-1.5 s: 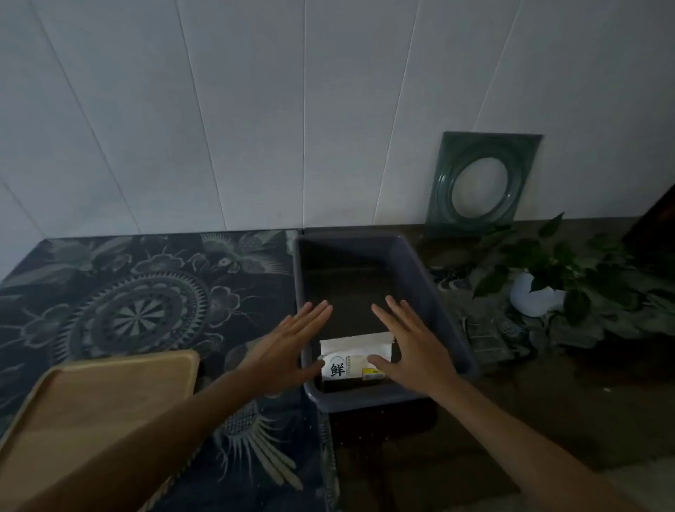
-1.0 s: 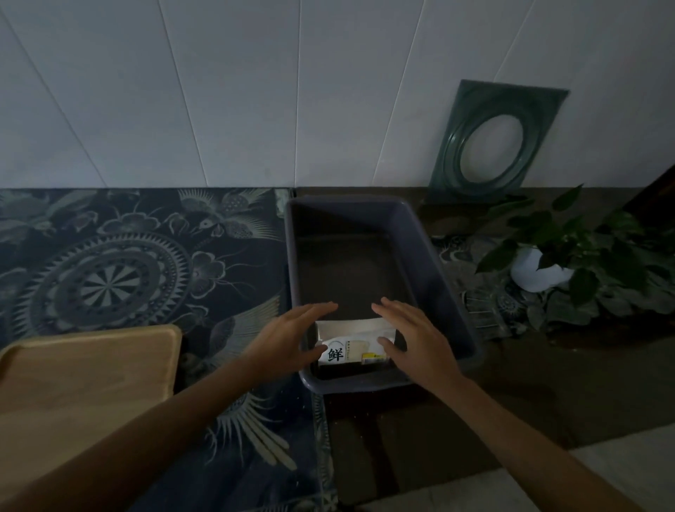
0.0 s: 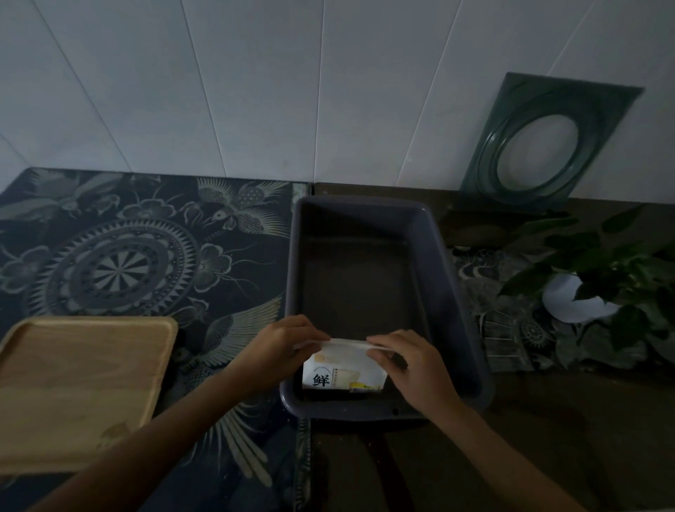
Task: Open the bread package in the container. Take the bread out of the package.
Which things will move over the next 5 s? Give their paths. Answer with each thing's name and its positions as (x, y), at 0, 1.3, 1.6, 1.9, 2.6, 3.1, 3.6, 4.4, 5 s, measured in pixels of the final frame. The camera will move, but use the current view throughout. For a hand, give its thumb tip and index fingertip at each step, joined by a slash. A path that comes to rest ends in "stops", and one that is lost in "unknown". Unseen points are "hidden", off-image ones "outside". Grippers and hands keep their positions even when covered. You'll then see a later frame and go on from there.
white paper bread bag: (344, 365) (346, 368) (341, 362) (340, 362) (347, 351) (347, 356) (339, 358) (349, 348) (347, 343)
left hand: (319, 347)/(330, 336) (337, 343)/(334, 342) (335, 333)/(334, 336) (334, 331)/(334, 335) (339, 312)/(341, 311) (329, 307)/(332, 304) (341, 319)/(343, 317) (336, 315)/(340, 311) (329, 307)/(340, 302)
right hand: (372, 351)/(368, 338) (372, 342)/(368, 337) (359, 354)/(359, 332) (356, 351)/(357, 343) (358, 385)/(355, 379) (359, 426)/(355, 418) (364, 363)/(346, 353) (337, 381)/(330, 332) (339, 370)/(337, 329)

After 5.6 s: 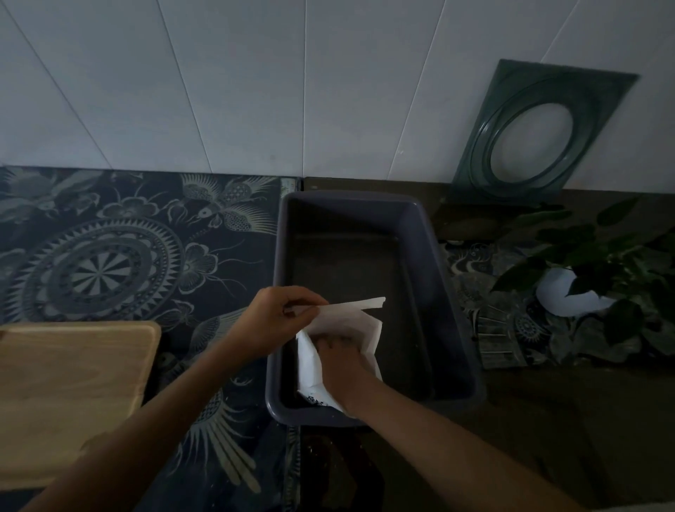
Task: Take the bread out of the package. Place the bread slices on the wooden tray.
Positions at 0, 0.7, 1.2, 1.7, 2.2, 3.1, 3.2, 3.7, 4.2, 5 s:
white paper bread bag: (337, 346) (337, 346) (334, 378) (340, 372) (342, 362) stops
brown bread slice: hidden (327, 371) (333, 368) (372, 352) (383, 301) (207, 322) (153, 330) (2, 373) (44, 417) (57, 432)
left hand: (313, 309)/(326, 304) (315, 314)/(327, 307) (322, 312)/(334, 305) (310, 285)/(330, 310) (333, 300)/(334, 256) (173, 318)/(192, 285) (121, 326)/(150, 294) outside/(10, 345) (32, 407)/(41, 399) (30, 427)/(48, 412)
right hand: (327, 369)/(320, 333) (324, 356)/(329, 334) (335, 366)/(333, 329) (366, 346)/(361, 290) (396, 278)/(388, 232) (239, 282)/(241, 272) (189, 291)/(199, 284) (57, 340)/(78, 343) (88, 393)/(110, 392) (96, 416)/(100, 415)

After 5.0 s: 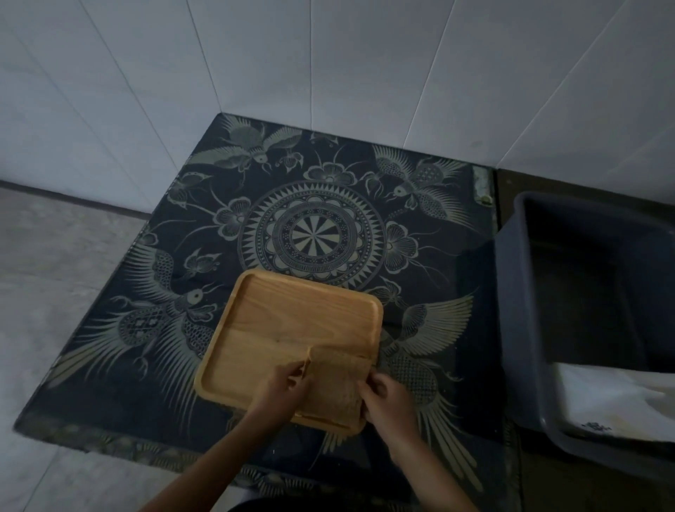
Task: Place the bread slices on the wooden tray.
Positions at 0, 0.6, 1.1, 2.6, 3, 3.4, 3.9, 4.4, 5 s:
brown bread slice: (335, 387) (334, 385) (279, 372) (242, 366) (239, 362) stops
brown bread slice: hidden hidden hidden (332, 384) (332, 384) (332, 384) (332, 384) (314, 353) (268, 301)
left hand: (311, 375)/(310, 362) (310, 380)/(308, 366) (253, 369)/(256, 360) (213, 366)/(219, 347) (222, 363)/(226, 337) (291, 368)/(293, 345) (305, 381)/(310, 363) (289, 344)/(291, 328) (250, 294)/(251, 285)
right hand: (358, 380)/(356, 379) (357, 384)/(362, 372) (303, 368)/(315, 357) (269, 365)/(279, 352) (277, 353)/(283, 348) (358, 367)/(363, 360) (357, 382)/(365, 374) (342, 353)/(345, 347) (294, 301)/(298, 298)

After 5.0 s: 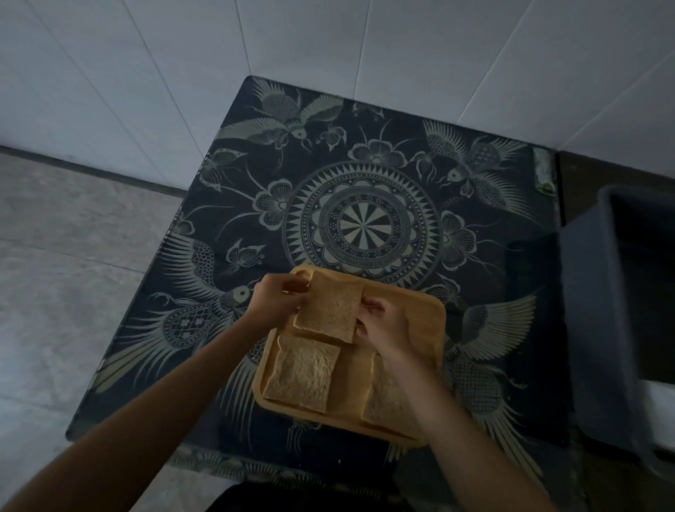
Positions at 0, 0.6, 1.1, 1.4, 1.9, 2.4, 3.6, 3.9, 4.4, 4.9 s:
brown bread slice: (388, 399) (388, 399) (388, 399) (388, 399) (395, 393) (394, 396) (405, 331) stops
left hand: (308, 298)/(307, 286) (293, 296)/(297, 288) (300, 298)/(300, 289) (353, 350)/(355, 341) (376, 393)/(371, 379) (375, 399)/(371, 383) (384, 330)/(384, 317) (384, 331)/(384, 317) (384, 334)/(384, 320) (374, 364)/(372, 350)
right hand: (357, 306)/(360, 302) (344, 309)/(347, 304) (367, 308)/(368, 302) (440, 360)/(440, 351) (427, 403)/(426, 397) (427, 408)/(428, 396) (432, 341)/(435, 331) (433, 340)/(437, 330) (432, 341)/(436, 332) (430, 381)/(436, 369)

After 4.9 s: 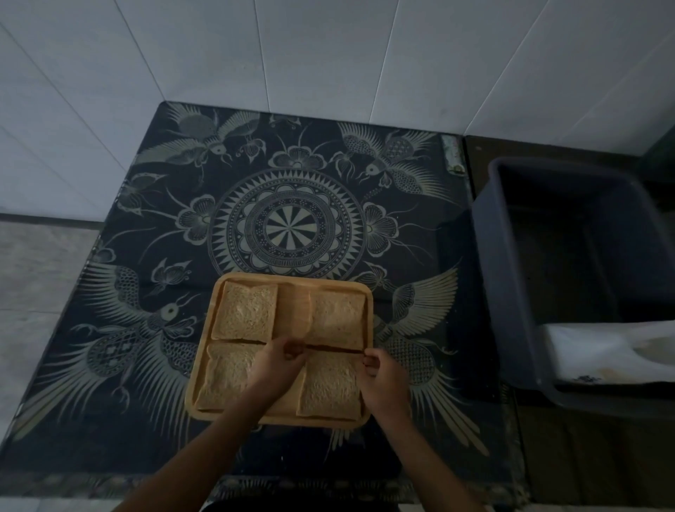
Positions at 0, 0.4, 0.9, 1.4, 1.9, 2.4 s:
brown bread slice: (330, 385) (329, 384) (327, 384) (305, 389) stops
left hand: (305, 356)/(304, 343) (306, 354)/(312, 340) (295, 356)/(302, 334) (212, 344)/(214, 328) (210, 335)/(212, 327) (207, 344)/(211, 329)
right hand: (360, 362)/(367, 350) (360, 359)/(368, 342) (359, 357)/(364, 343) (298, 350)/(298, 339) (271, 339)/(277, 326) (270, 347)/(278, 331)

